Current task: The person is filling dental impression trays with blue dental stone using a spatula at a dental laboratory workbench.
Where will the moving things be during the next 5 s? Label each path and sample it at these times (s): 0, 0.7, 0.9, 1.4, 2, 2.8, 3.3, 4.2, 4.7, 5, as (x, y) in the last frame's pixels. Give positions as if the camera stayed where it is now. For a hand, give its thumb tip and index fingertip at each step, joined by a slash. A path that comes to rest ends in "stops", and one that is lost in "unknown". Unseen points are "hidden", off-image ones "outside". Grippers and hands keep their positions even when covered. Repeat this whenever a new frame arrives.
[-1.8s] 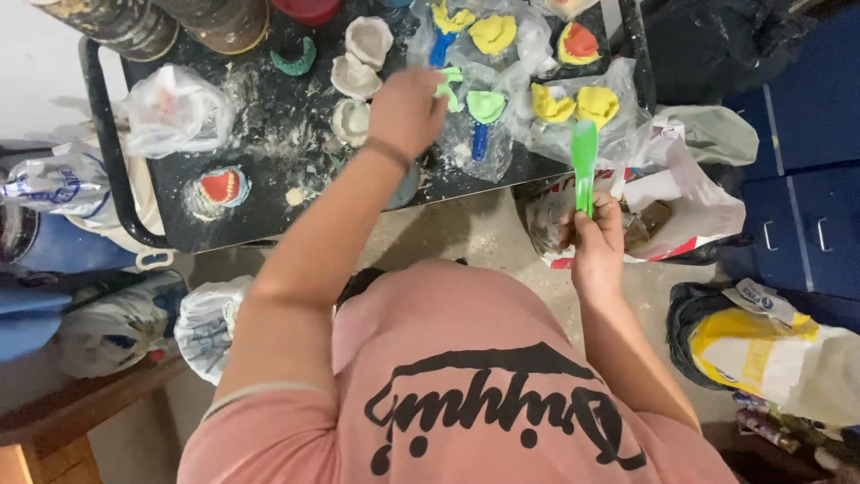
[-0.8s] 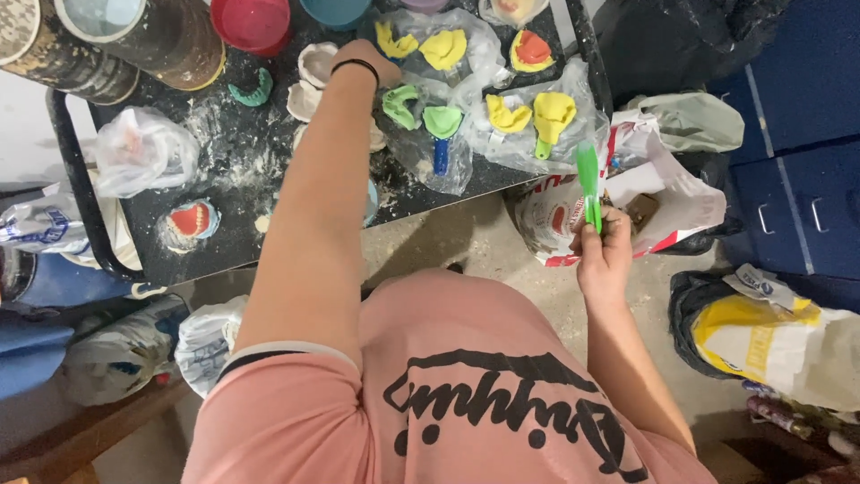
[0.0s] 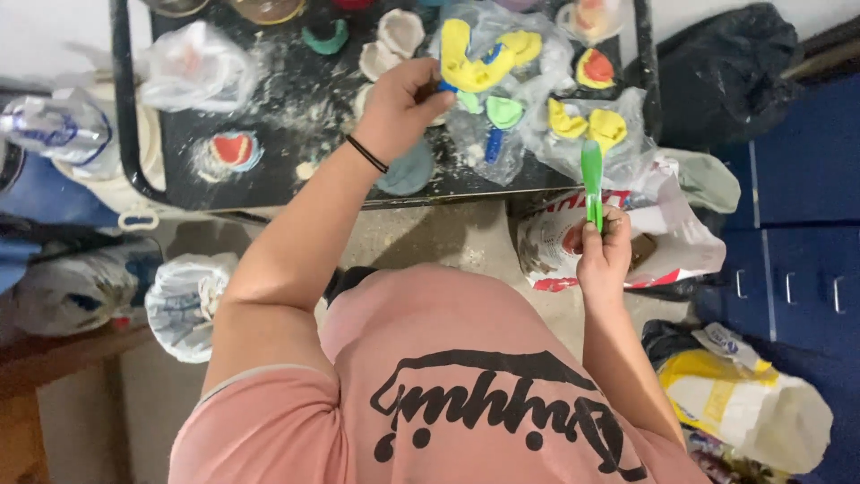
green plastic spatula: (593, 183) (455, 158) (414, 169) (416, 192) (437, 175) (437, 166) (440, 173) (460, 176) (414, 182) (397, 178)
yellow impression tray with blue handle: (466, 70) (134, 250) (228, 162) (338, 138) (342, 141) (353, 141) (358, 148) (363, 157) (357, 158) (354, 158)
left hand: (452, 91)/(438, 102) (123, 280)/(120, 276) (239, 189)/(248, 172) (340, 162)/(352, 155) (338, 168)/(351, 153) (344, 168)/(358, 154) (348, 176)/(361, 164) (352, 182)/(367, 174) (352, 187)/(367, 178) (350, 188)/(365, 187)
right hand: (592, 226)/(591, 217) (470, 168)/(476, 158) (427, 177)/(424, 166) (441, 196)/(434, 189) (477, 188)/(473, 183) (453, 177)/(464, 166) (441, 188)/(458, 172) (468, 189)/(483, 176) (428, 185)/(440, 182) (414, 173)/(422, 174)

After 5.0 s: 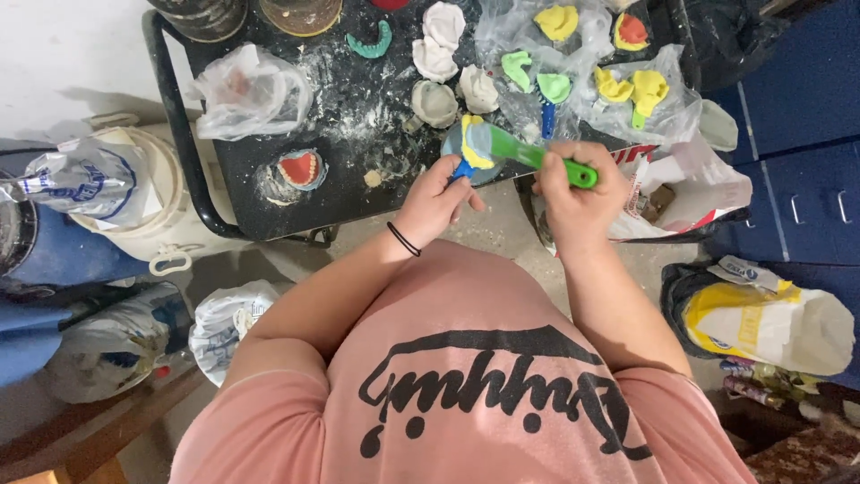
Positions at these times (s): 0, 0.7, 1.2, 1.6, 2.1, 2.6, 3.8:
green plastic spatula: (532, 157) (566, 127) (493, 172) (490, 159) (496, 144) (502, 148) (503, 148)
yellow impression tray with blue handle: (474, 148) (448, 143) (403, 140) (421, 156) (453, 167) stops
left hand: (465, 179)/(476, 175) (435, 172)/(446, 162) (392, 165)/(400, 159) (408, 178)/(417, 180) (440, 186)/(436, 196) (435, 184)/(440, 194) (440, 182)/(446, 190)
right hand: (553, 149)/(559, 149) (591, 120)/(589, 129) (496, 169)/(500, 170) (493, 159)/(495, 155) (500, 132)/(504, 140) (507, 138)/(512, 141) (509, 140)/(514, 142)

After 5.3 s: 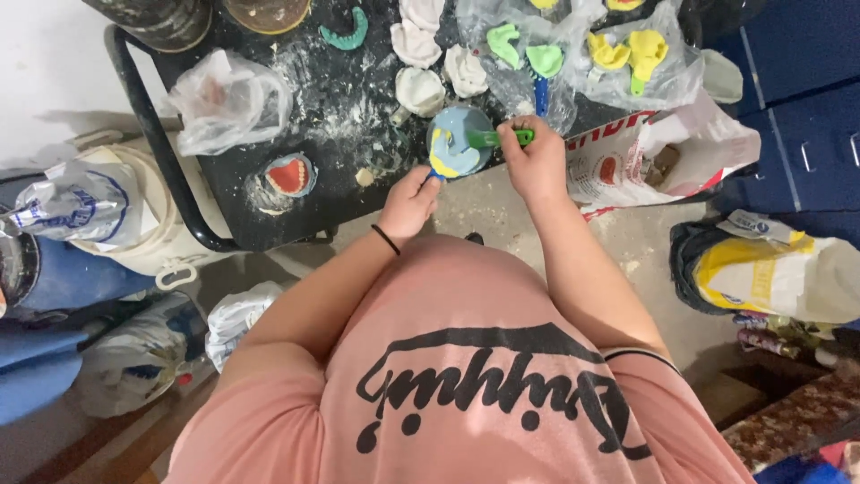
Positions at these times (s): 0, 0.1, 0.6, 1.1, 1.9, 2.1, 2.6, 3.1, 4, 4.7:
right hand: (509, 124)/(510, 128) (509, 124)/(510, 128) (506, 128)/(512, 130) (505, 129)/(510, 133) (509, 127)/(511, 129) (511, 126)/(512, 130) (508, 128)/(510, 131) (505, 130)/(510, 133) (504, 132)/(536, 114) (510, 177)/(506, 136)

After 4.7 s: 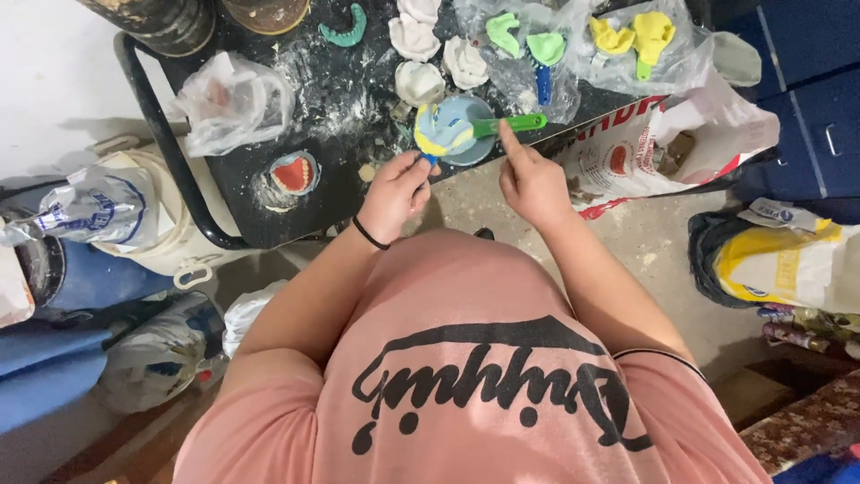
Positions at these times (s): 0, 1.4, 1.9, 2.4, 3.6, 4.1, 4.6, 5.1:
green plastic spatula: (505, 125) (502, 122) (508, 125) (501, 148) (533, 147) (540, 149) (542, 143) (546, 137)
yellow impression tray with blue handle: (438, 138) (448, 152) (435, 141) (417, 130) (444, 134) stops
left hand: (424, 161)/(434, 173) (432, 173)/(441, 183) (418, 162)/(430, 171) (414, 148)/(424, 154) (430, 155)/(440, 167) stops
right hand: (509, 168)/(502, 126) (516, 107)/(509, 107) (512, 127)/(512, 112) (527, 136)/(518, 134) (538, 162)/(551, 147) (545, 165)/(552, 150) (555, 158)/(565, 144) (562, 154)/(570, 143)

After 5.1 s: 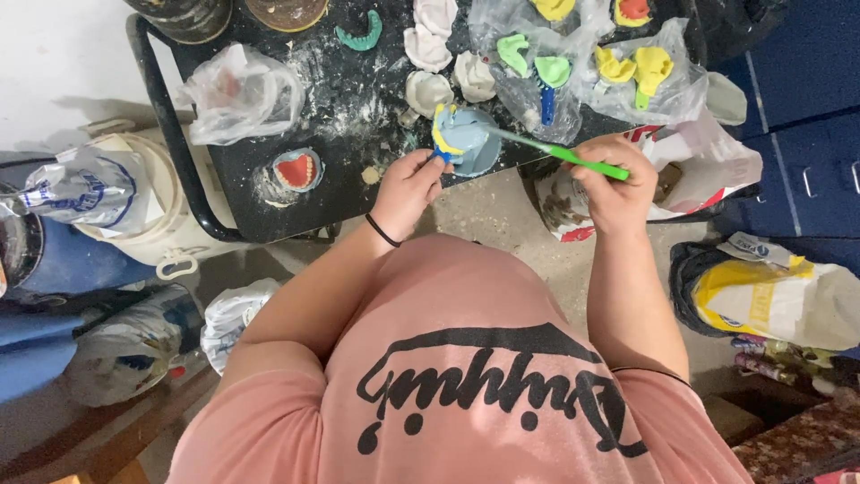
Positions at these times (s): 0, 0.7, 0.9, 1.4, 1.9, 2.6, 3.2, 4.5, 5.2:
green plastic spatula: (555, 151) (552, 134) (562, 130) (547, 108) (522, 137) (555, 145) (566, 128) (500, 168) (539, 136)
yellow impression tray with blue handle: (454, 137) (453, 130) (455, 131) (460, 136) (453, 132) (448, 128) (449, 130) (424, 127) (444, 127)
left hand: (437, 160)/(449, 167) (436, 153)/(450, 165) (438, 153)/(451, 164) (446, 160)/(445, 171) (439, 156)/(452, 166) (434, 154)/(449, 164) (434, 154)/(449, 164) (419, 149)/(432, 158) (439, 156)/(451, 155)
right hand: (569, 169)/(577, 158) (573, 154)/(582, 141) (591, 141)/(596, 132) (573, 82)/(577, 87) (543, 142)/(550, 129) (594, 133)/(592, 138) (612, 127)/(612, 129) (508, 170)/(506, 162) (585, 144)/(574, 138)

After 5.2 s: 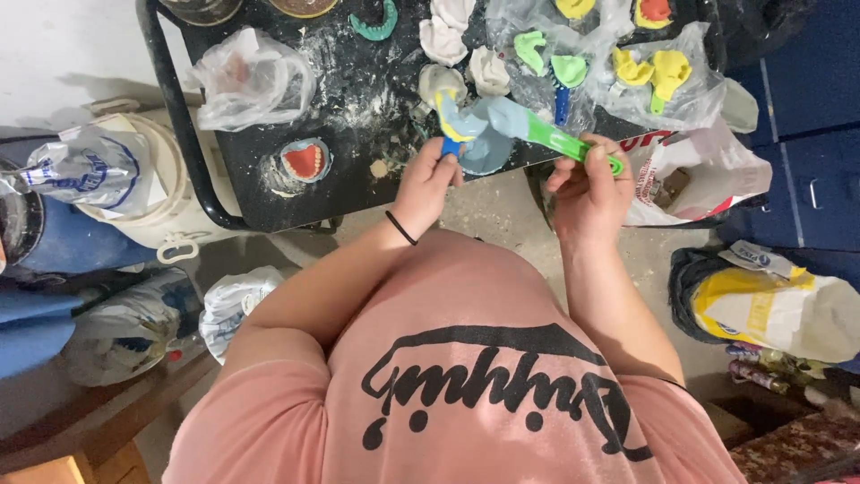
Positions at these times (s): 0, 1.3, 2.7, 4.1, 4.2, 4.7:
green plastic spatula: (554, 138) (531, 171) (556, 148) (540, 173) stops
yellow impression tray with blue handle: (457, 125) (476, 134) stops
left hand: (451, 154)/(463, 154) (470, 166)/(485, 167) (472, 168)/(483, 179) (466, 166)/(481, 173) stops
right hand: (601, 149)/(590, 142) (540, 188)/(545, 175) (578, 163)/(579, 151) (553, 194)/(554, 184) (559, 208)/(560, 190) (561, 203)/(560, 191)

